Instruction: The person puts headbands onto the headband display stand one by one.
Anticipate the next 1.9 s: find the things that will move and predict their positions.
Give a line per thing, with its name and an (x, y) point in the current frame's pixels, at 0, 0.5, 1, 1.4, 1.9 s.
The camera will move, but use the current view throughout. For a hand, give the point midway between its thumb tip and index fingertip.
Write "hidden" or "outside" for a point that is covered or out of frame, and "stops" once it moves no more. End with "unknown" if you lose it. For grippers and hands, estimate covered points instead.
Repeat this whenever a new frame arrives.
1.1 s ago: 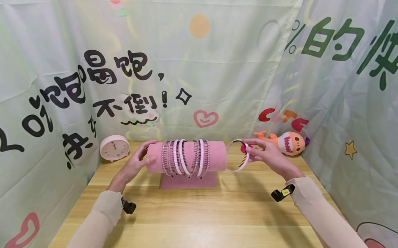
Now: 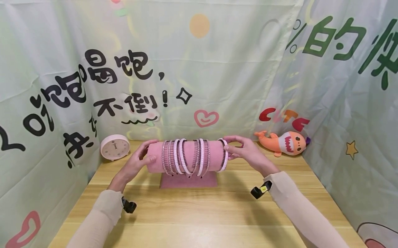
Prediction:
white toothed headband: (224, 155) (223, 155) (218, 156) (212, 156) (211, 156)
right hand: (226, 144) (227, 146) (222, 148) (216, 148) (215, 148)

